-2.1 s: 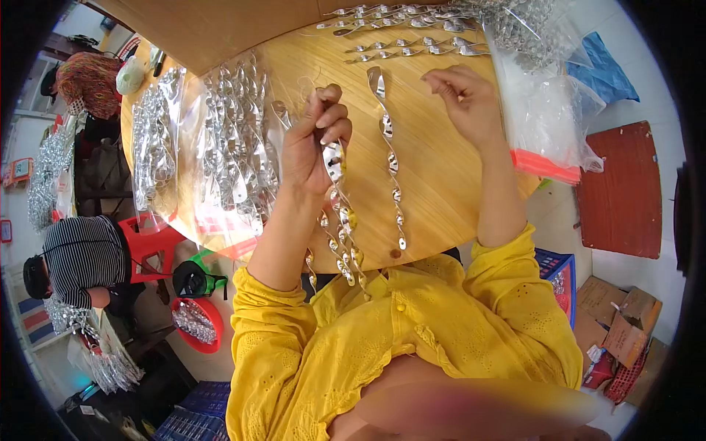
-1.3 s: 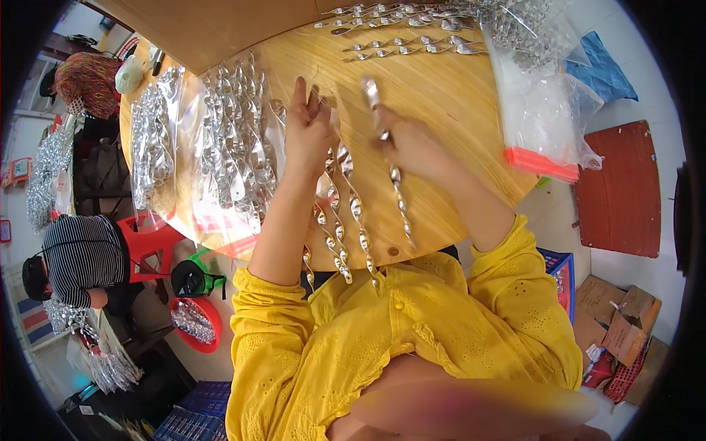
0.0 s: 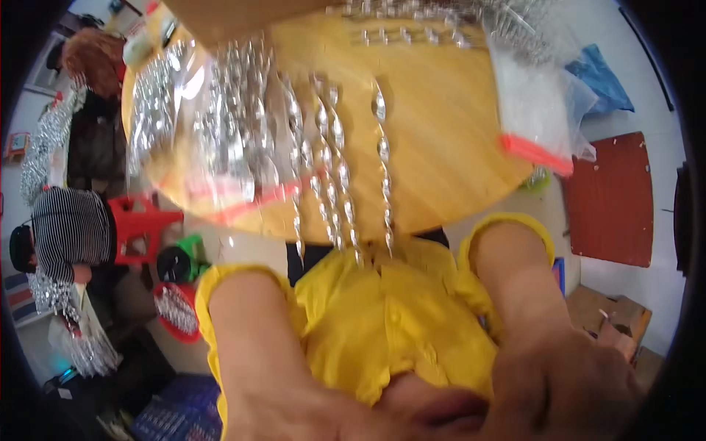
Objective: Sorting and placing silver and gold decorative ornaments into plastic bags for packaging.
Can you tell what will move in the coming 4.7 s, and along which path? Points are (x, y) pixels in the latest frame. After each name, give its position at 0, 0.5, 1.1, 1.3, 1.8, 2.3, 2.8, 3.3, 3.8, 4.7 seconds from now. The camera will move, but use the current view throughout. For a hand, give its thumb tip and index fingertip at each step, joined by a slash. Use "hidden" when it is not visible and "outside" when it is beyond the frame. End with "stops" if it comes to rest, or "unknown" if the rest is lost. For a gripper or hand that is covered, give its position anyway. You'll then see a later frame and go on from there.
silver spiral ornament: (342, 174) (342, 174) (342, 174) (342, 174) (342, 174) (342, 174) (331, 168) (326, 165) (335, 163) hidden
silver spiral ornament: (384, 163) (384, 163) (384, 163) (421, 166) (341, 175) (349, 186) (335, 196) (331, 207) (358, 221) (358, 221)
silver spiral ornament: (296, 165) (296, 165) (296, 165) (296, 165) (296, 165) (296, 165) (294, 192) (289, 177) (306, 211) (306, 211)
left hand: (355, 366)/(371, 329) (303, 406)/(319, 406) (330, 276)/(349, 266) (282, 261)/(249, 238) (285, 267)/(262, 244) (301, 239)/(286, 222) (325, 233)/(314, 213) (326, 232)/(303, 212) (299, 264)/(294, 241) (359, 155)/(359, 131)
right hand: (584, 373)/(511, 399) (542, 393)/(504, 416) (441, 192)/(460, 162) (422, 171)/(434, 147) (354, 152)/(357, 131) (349, 168)/(357, 125) (336, 162)/(340, 119) (331, 176)/(336, 141) (424, 129)/(434, 107) (535, 97)/(532, 92)

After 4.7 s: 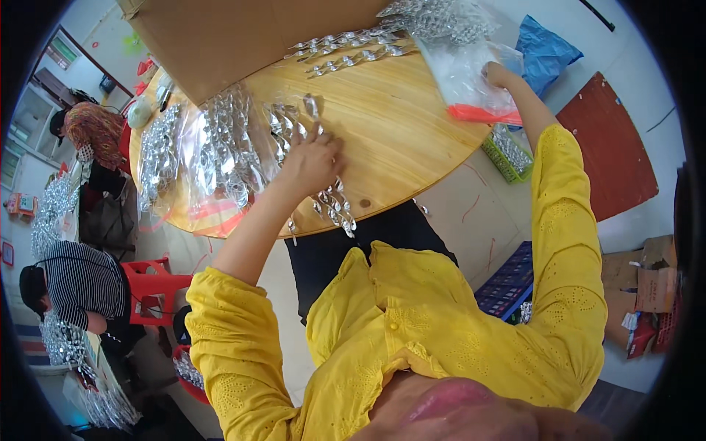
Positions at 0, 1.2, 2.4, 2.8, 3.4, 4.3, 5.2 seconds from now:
silver spiral ornament: (356, 58) (356, 58) (356, 58) (356, 58) (353, 57) (347, 259) (334, 257)
bundle of clear strings: hidden hidden (393, 118) (401, 105) stops
thin clear string: hidden hidden hidden hidden (389, 149) (378, 183) (350, 228)
left hand: (344, 162)/(341, 143) (322, 163)/(315, 140) (328, 129)/(324, 123) (344, 77)/(337, 66) (363, 58)/(358, 59) (338, 278)/(334, 271) (339, 246)/(345, 227)
right hand: (496, 83)/(493, 80) outside (394, 106)/(387, 97) (492, 1)/(486, 2) (413, 147)/(414, 145) (388, 187)/(384, 181) (365, 230)/(360, 219)

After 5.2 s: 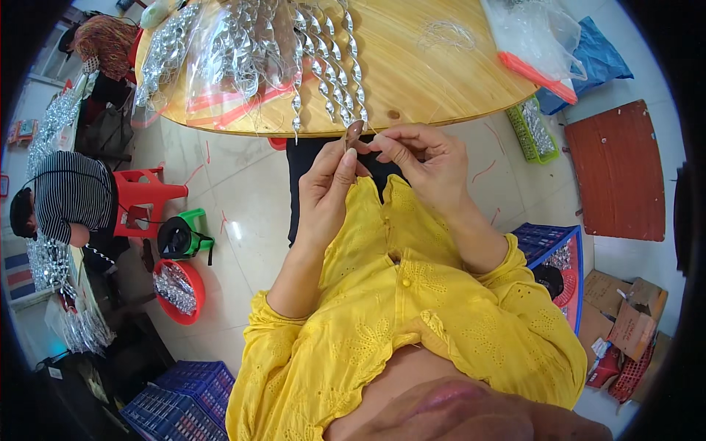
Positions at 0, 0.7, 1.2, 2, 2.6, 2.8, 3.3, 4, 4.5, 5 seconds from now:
silver spiral ornament: (351, 160) (353, 159) (354, 162) (363, 182) (346, 195) (330, 187) (345, 186) hidden hidden hidden
thin clear string: (370, 140) (365, 146) (364, 141) (370, 146) (371, 129) (384, 106) (384, 110) (401, 118) (396, 111) (385, 117)
left hand: (353, 157)/(364, 140) (353, 162)/(368, 150) (358, 167)/(371, 152) (369, 156)/(379, 147) (350, 106)/(355, 107) (335, 103)/(340, 107) (380, 112)/(387, 116) (391, 128)/(399, 126) (385, 131)/(393, 118) (375, 141)/(385, 119)
right hand: (387, 146)/(383, 132) (383, 161)/(378, 153) (382, 158)/(379, 147) (380, 171)/(383, 101) (402, 126)/(401, 120) (426, 102)/(428, 96) (408, 109)/(408, 99) (412, 111)/(412, 103) (408, 97)/(428, 76) (393, 149)/(433, 130)

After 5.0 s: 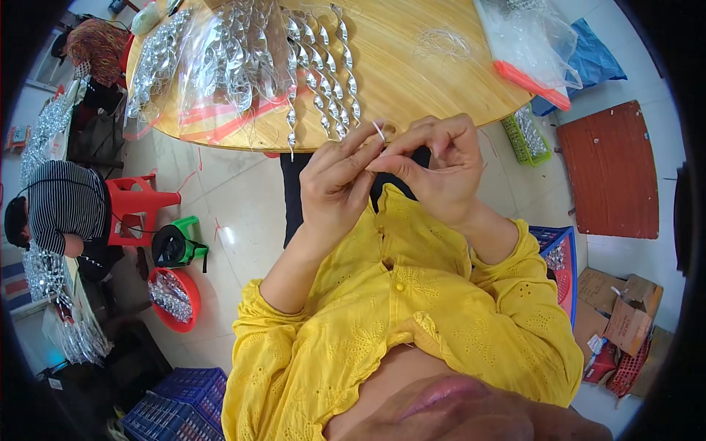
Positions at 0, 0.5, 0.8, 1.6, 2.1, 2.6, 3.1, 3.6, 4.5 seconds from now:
silver spiral ornament: hidden hidden hidden (295, 221) (294, 213) (334, 85) (326, 82) (335, 75) hidden
thin clear string: (379, 133) (387, 143) (378, 159) (369, 162) (291, 128) hidden hidden hidden hidden
left hand: (369, 156)/(379, 135) (376, 159)/(382, 153) (375, 171)/(383, 179) (299, 187)/(297, 195) (276, 108)/(294, 109) (286, 9)/(297, 5) (302, 74)/(285, 54) (330, 75)/(321, 51) outside
right hand: (388, 167)/(428, 148) (395, 163)/(369, 149) (390, 170)/(369, 154) (462, 103)/(460, 95) (389, 134)/(376, 125) (336, 97)/(333, 98) (341, 80)/(350, 77) (426, 82)/(432, 80) (453, 79)/(454, 77)

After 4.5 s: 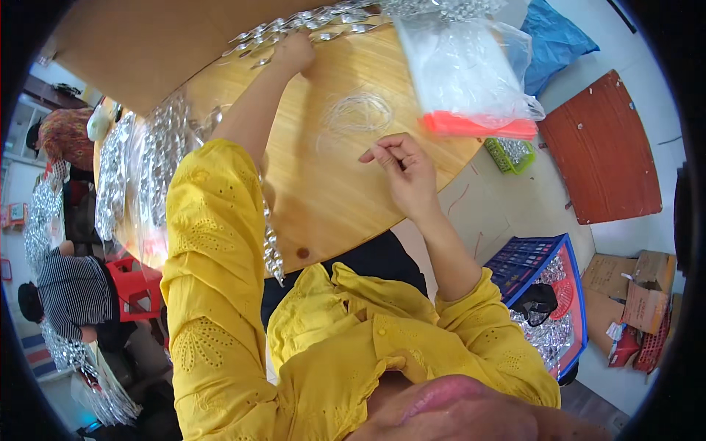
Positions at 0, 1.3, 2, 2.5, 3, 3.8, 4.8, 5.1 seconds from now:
silver spiral ornament: (303, 44) (272, 314) (253, 335) (253, 334) (256, 334) (258, 334) (250, 330) (249, 328)
thin clear string: (351, 158) (258, 270) (240, 292) (243, 292) (248, 292) (242, 289) (238, 265) (236, 270)
left hand: (313, 47)/(309, 35) (278, 323)/(283, 307) (233, 301)/(249, 288) (231, 301)/(247, 287) (231, 303)/(252, 284) (233, 297)/(243, 293) (224, 272)/(228, 273) (216, 277)/(222, 277)
right hand: (378, 150)/(380, 146) (269, 280)/(268, 273) (263, 303)/(264, 299) (264, 304)/(267, 300) (260, 306)/(249, 276) (264, 304)/(250, 284) (259, 258)/(256, 249) (255, 255)/(255, 244)

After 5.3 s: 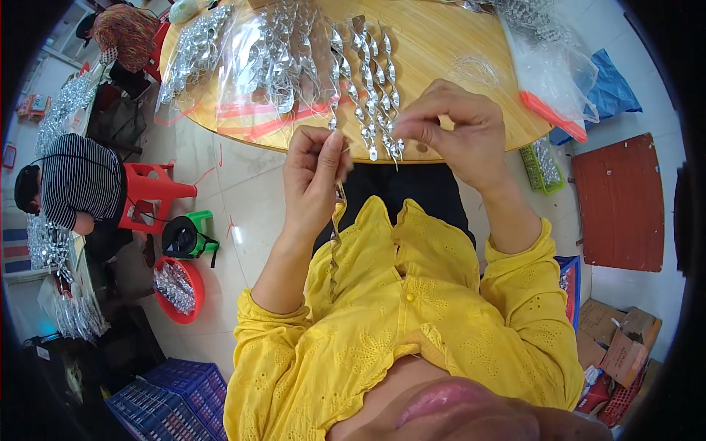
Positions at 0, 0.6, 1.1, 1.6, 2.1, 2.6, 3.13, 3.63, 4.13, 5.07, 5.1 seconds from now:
silver spiral ornament: (336, 218) (335, 223) (342, 219) (342, 184) (341, 175) (325, 195) (323, 198) (322, 202) (320, 206) (359, 85) (357, 84)
thin clear string: (370, 137) (370, 127) (376, 127) (370, 122) (378, 139) (382, 161) (381, 162) (382, 193) hidden hidden hidden
left hand: (339, 138)/(339, 143) (365, 133)/(367, 137) (368, 140)/(375, 129) (365, 154)/(370, 134) (375, 161)/(382, 154) (376, 171)/(382, 176) (360, 173)/(367, 165) (338, 214)/(344, 229) (321, 124)/(342, 116) (331, 110)/(323, 88) (329, 116)/(321, 94)
right hand: (403, 128)/(404, 117) (384, 140)/(389, 122) (380, 125)/(389, 107) (381, 162)/(427, 134) (390, 160)/(387, 143) (392, 176)/(377, 154) (405, 158)/(400, 156) (454, 128)/(452, 126) (424, 147)/(416, 128) (352, 111)/(373, 80) (351, 114)/(374, 80)

